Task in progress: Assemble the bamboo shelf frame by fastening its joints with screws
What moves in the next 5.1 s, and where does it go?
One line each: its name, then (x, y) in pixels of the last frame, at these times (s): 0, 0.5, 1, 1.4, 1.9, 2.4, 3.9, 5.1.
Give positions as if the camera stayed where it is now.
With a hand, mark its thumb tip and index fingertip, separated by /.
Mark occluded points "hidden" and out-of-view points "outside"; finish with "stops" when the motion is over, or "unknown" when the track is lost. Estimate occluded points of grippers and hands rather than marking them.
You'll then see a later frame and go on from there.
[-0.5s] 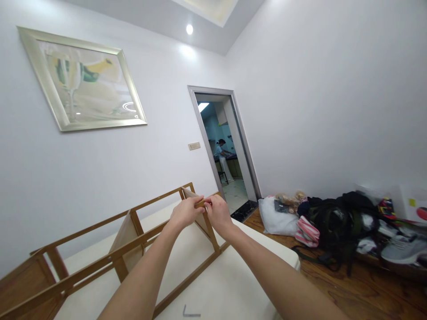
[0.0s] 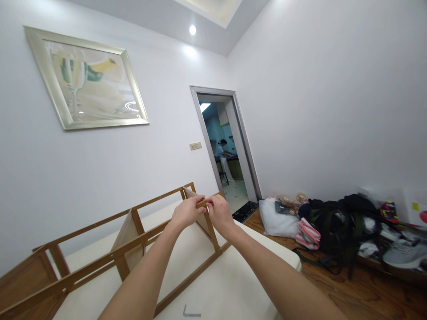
bamboo shelf frame: (131, 243) (131, 244) (132, 242) (130, 244) (129, 247) (131, 250) (130, 259) (128, 259)
metal hex key: (190, 315) (190, 315) (190, 315) (190, 315) (190, 315) (190, 315) hidden (139, 296)
left hand: (203, 209)/(204, 196) (203, 208)/(204, 197) (204, 208)/(204, 197) (203, 208)/(205, 197) (203, 208)/(204, 197) (204, 206)/(205, 197) outside outside
right hand: (210, 203)/(206, 204) (208, 201)/(207, 204) (214, 200)/(213, 209) (209, 203)/(207, 203) (207, 199)/(207, 207) (207, 199)/(208, 204) (189, 291)/(183, 301) (148, 290)/(144, 293)

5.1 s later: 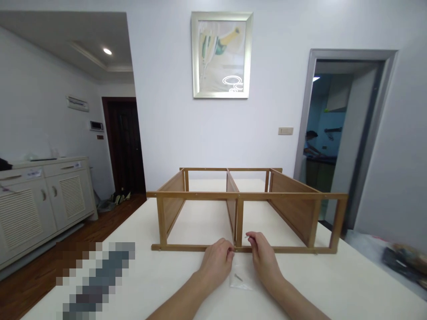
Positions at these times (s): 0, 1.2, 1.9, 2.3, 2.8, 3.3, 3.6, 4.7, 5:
metal hex key: (249, 237) (246, 198) (250, 203) (255, 207) (263, 206) (264, 207) (256, 206) (251, 208) (252, 208)
left hand: (229, 250)/(233, 252) (241, 194)/(243, 202) (228, 199)/(231, 193) (234, 203)/(235, 199) (234, 206)/(235, 201) (234, 202)/(235, 199) (235, 202)/(238, 197) (246, 215)/(243, 202) (246, 218)/(239, 208)
right hand: (252, 237)/(246, 237) (251, 202)/(246, 198) (254, 212)/(248, 208) (258, 215)/(253, 211) (265, 217)/(262, 213) (263, 218)/(261, 213) (261, 216)/(256, 213) (254, 220)/(247, 212) (255, 219)/(250, 213)

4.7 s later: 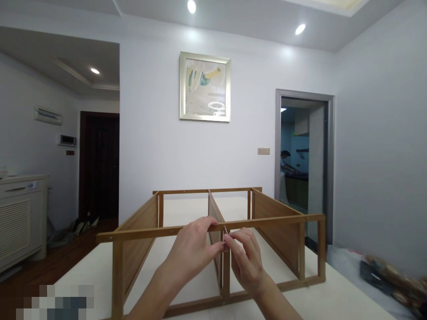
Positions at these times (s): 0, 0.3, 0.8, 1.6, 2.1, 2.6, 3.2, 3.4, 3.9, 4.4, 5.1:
left hand: (224, 240)/(221, 226) (223, 244)/(217, 233) (225, 235)/(216, 233) (223, 232)/(221, 235) (232, 235)/(231, 243) (228, 232)/(231, 234) unknown
right hand: (231, 245)/(224, 238) (233, 244)/(226, 238) (234, 245)/(229, 232) (235, 245)/(228, 234) (235, 243)/(230, 235) (234, 246)/(229, 249) (227, 242)/(225, 237) (226, 239)/(227, 243) (232, 232)/(233, 234) (231, 240)/(234, 240) (232, 247)/(230, 250)

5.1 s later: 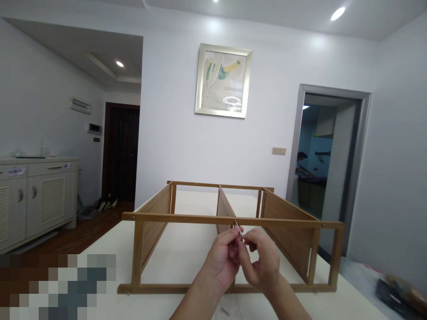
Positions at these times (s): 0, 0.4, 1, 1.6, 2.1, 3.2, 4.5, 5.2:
right hand: (243, 242)/(241, 244) (246, 244)/(238, 230) (239, 232)/(240, 235) (245, 232)/(247, 231) (244, 238)/(244, 236) (240, 234)/(242, 235) (241, 227)/(240, 243) (244, 230)/(242, 244)

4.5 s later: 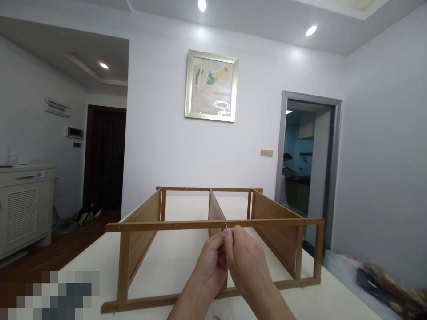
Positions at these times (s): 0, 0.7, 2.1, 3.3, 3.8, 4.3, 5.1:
metal hex key: (226, 228) (229, 231) (227, 233) (231, 247) (233, 291) (224, 294) (233, 256)
left hand: (229, 229)/(226, 241) (229, 229)/(231, 239) (228, 231)/(226, 239) (212, 289)/(214, 293) (211, 285)/(219, 279) (213, 281)/(219, 271) (214, 280)/(214, 284)
right hand: (230, 230)/(230, 246) (233, 233)/(232, 246) (233, 236)/(230, 241) (237, 243)/(235, 251) (234, 284)/(235, 294) (232, 299)/(230, 307) (237, 267)/(235, 272)

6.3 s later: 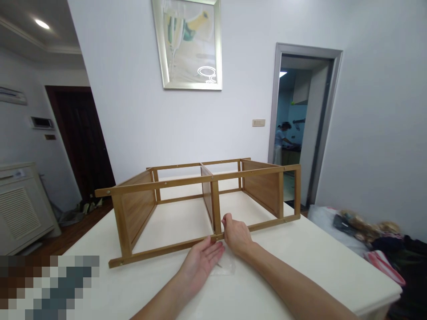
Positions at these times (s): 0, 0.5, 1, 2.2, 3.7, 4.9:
metal hex key: (223, 220) (227, 228) (218, 248) (217, 249) stops
left hand: (212, 236)/(213, 239) (205, 230)/(214, 235) stops
right hand: (224, 222)/(224, 222) (230, 231)/(227, 235) (225, 252)/(220, 256) (224, 250)/(218, 254) (225, 259)/(212, 259) (224, 256)/(213, 252)

